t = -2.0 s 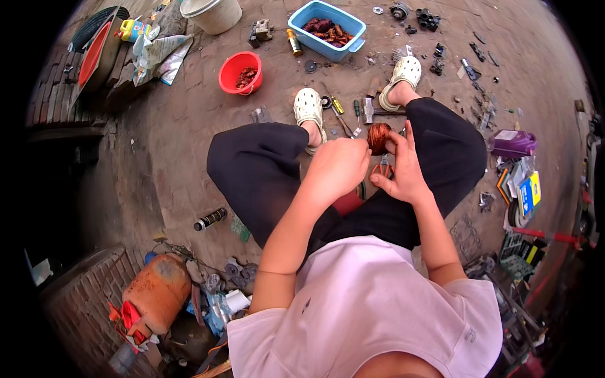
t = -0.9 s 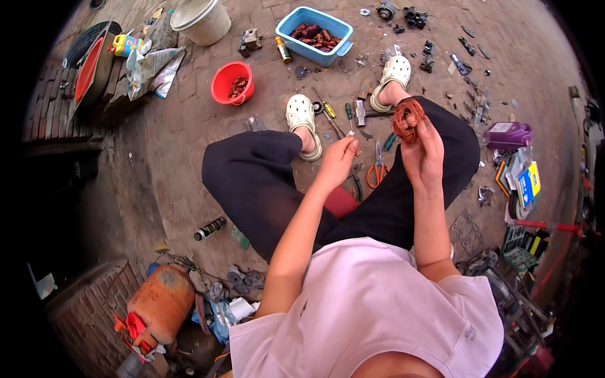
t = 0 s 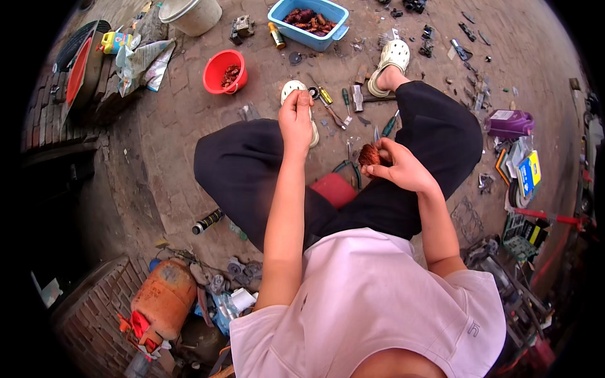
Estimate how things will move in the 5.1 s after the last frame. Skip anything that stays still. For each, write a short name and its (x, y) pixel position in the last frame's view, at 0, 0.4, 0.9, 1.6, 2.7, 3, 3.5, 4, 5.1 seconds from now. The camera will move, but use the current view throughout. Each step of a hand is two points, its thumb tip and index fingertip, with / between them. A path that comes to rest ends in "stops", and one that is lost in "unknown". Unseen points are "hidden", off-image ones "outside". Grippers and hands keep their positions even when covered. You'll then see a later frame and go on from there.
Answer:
copper wire bundle: (370, 156) (400, 118) (368, 152) (380, 168) (364, 142) (422, 143) (391, 174) (387, 146) (383, 138)
left hand: (304, 91)/(309, 103) (338, 121)/(336, 131) (357, 135)/(348, 146) (354, 138)/(351, 148) (351, 152)/(340, 161) (369, 136)/(360, 144) (367, 145)/(359, 162) (390, 191)/(373, 94) (338, 121)/(394, 120)
right hand: (368, 169)/(369, 154) (406, 122)/(404, 107) (367, 169)/(369, 139) (378, 190)/(383, 154) (360, 175)/(367, 134) (443, 156)/(419, 116) (408, 202)/(388, 157) (404, 154)/(384, 122) (373, 161)/(363, 126)

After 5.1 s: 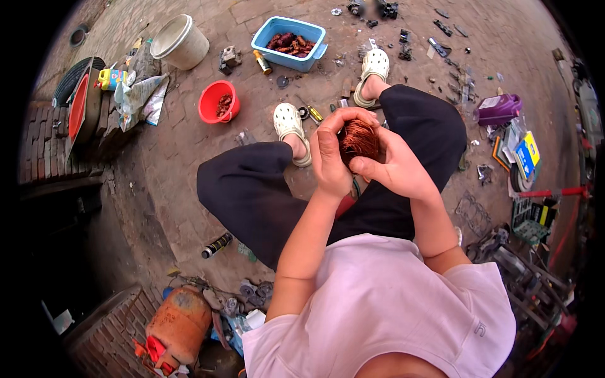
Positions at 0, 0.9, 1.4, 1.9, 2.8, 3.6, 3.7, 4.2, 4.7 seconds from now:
copper wire bundle: (358, 141) (358, 157) (339, 157) (331, 152) (282, 154) (292, 161) (289, 158) (288, 159) (307, 176)
left hand: (311, 131)/(368, 123) (336, 140)/(358, 142) (312, 127)/(342, 137) (305, 125)/(334, 137) (254, 140)/(273, 145) (268, 143)/(283, 150) (265, 143)/(280, 148) (238, 133)/(277, 148) (241, 128)/(305, 162)
right hand: (352, 163)/(342, 134) (384, 129)/(338, 134) (350, 120)/(321, 136) (351, 117)/(315, 135) (320, 148)/(337, 149) (257, 358)/(237, 346) (236, 373)/(219, 364) (289, 186)/(299, 149) (313, 175)/(314, 201)

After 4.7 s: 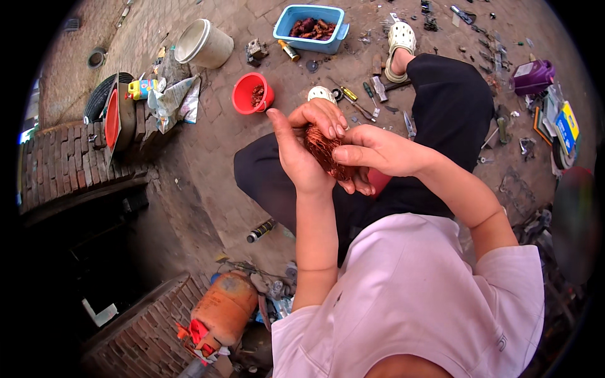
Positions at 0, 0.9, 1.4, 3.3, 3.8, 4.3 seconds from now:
copper wire bundle: (328, 153) (342, 130) (349, 120) (401, 67) (408, 67) (386, 104)
left hand: (258, 115)/(325, 139) (367, 138)/(355, 146) (305, 114)/(340, 100) (341, 227)/(338, 211) (391, 104)/(382, 52) (372, 87)/(368, 96)
right hand: (333, 152)/(340, 177) (348, 117)/(348, 140) (367, 81)/(350, 116) (427, 48)/(404, 61) (436, 45)/(408, 57) (385, 78)/(387, 94)

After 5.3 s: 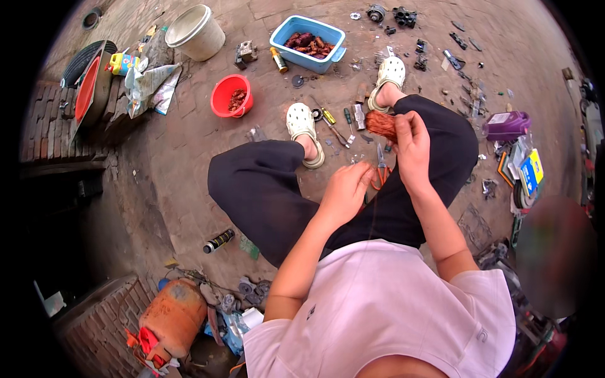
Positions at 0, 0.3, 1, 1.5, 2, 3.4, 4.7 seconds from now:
copper wire bundle: (383, 125) (378, 193) (379, 152) (384, 203) (376, 130) (389, 133) (344, 127)
round black spool with metal center: (317, 114) (317, 114) (317, 114) (317, 114) hidden hidden (339, 150)
left hand: (374, 171)/(368, 179) (347, 170)/(341, 171) (351, 157)/(355, 165) (369, 177)/(361, 185) (357, 154)/(352, 170) (375, 168)/(372, 164) (354, 166)/(346, 140)
right hand: (399, 113)/(397, 124) (377, 181)/(380, 173) (398, 132)/(381, 147) (390, 189)/(385, 182) (369, 129)/(388, 125) (390, 148)/(391, 138) (364, 125)/(360, 107)

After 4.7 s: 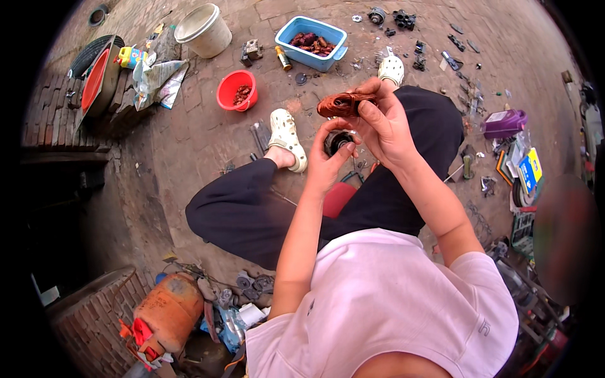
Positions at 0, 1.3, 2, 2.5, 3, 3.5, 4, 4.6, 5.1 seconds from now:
copper wire bundle: (344, 104) (354, 181) (334, 150) (350, 114) (342, 165) (348, 137) (346, 195) (370, 92) (350, 86)
round black spool with metal center: (339, 144) (320, 133) (298, 137) (319, 145) (320, 154) (331, 156) (317, 142) (323, 168) (326, 156)
left hand: (354, 148)/(346, 125) (303, 111)/(323, 123) (281, 127)/(292, 125) (299, 130)/(318, 131) (314, 136)/(319, 140) (324, 137)/(331, 140) (295, 119)/(317, 126) (309, 148)/(322, 152) (315, 145)/(322, 142)
right hand: (362, 101)/(358, 87) (367, 176)/(361, 166) (338, 150)/(341, 143) (374, 104)/(362, 101) (345, 169)/(348, 158) (361, 130)/(352, 134) (352, 191)/(353, 185) (371, 99)/(376, 91) (371, 86)/(368, 82)

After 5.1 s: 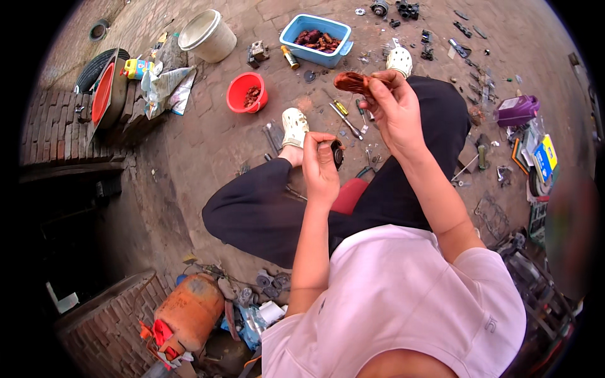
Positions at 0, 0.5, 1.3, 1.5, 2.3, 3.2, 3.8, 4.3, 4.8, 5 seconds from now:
copper wire bundle: (354, 83) (354, 176) (338, 157) (345, 182) (347, 122) (338, 156) (351, 135) (343, 135) (352, 142) (361, 138)
round black spool with metal center: (337, 154) (306, 143) (329, 147) (333, 141) (332, 136) (323, 156) (336, 137) (332, 130) (330, 137) (341, 141)
left hand: (324, 145)/(332, 141) (276, 129)/(304, 131) (310, 137)/(328, 139) (315, 124)/(331, 130) (351, 131)/(329, 127) (305, 129)/(328, 142) (319, 105)/(337, 124) (308, 103)/(332, 117) (308, 106)/(336, 124) (328, 115)/(347, 129)
right hand: (375, 82)/(372, 78) (371, 158)/(361, 152) (353, 142)/(345, 143) (351, 178)/(351, 170) (353, 129)/(356, 121) (344, 148)/(342, 146) (354, 115)/(349, 125) (338, 106)/(344, 120) (342, 112)/(350, 125) (347, 109)/(352, 124)

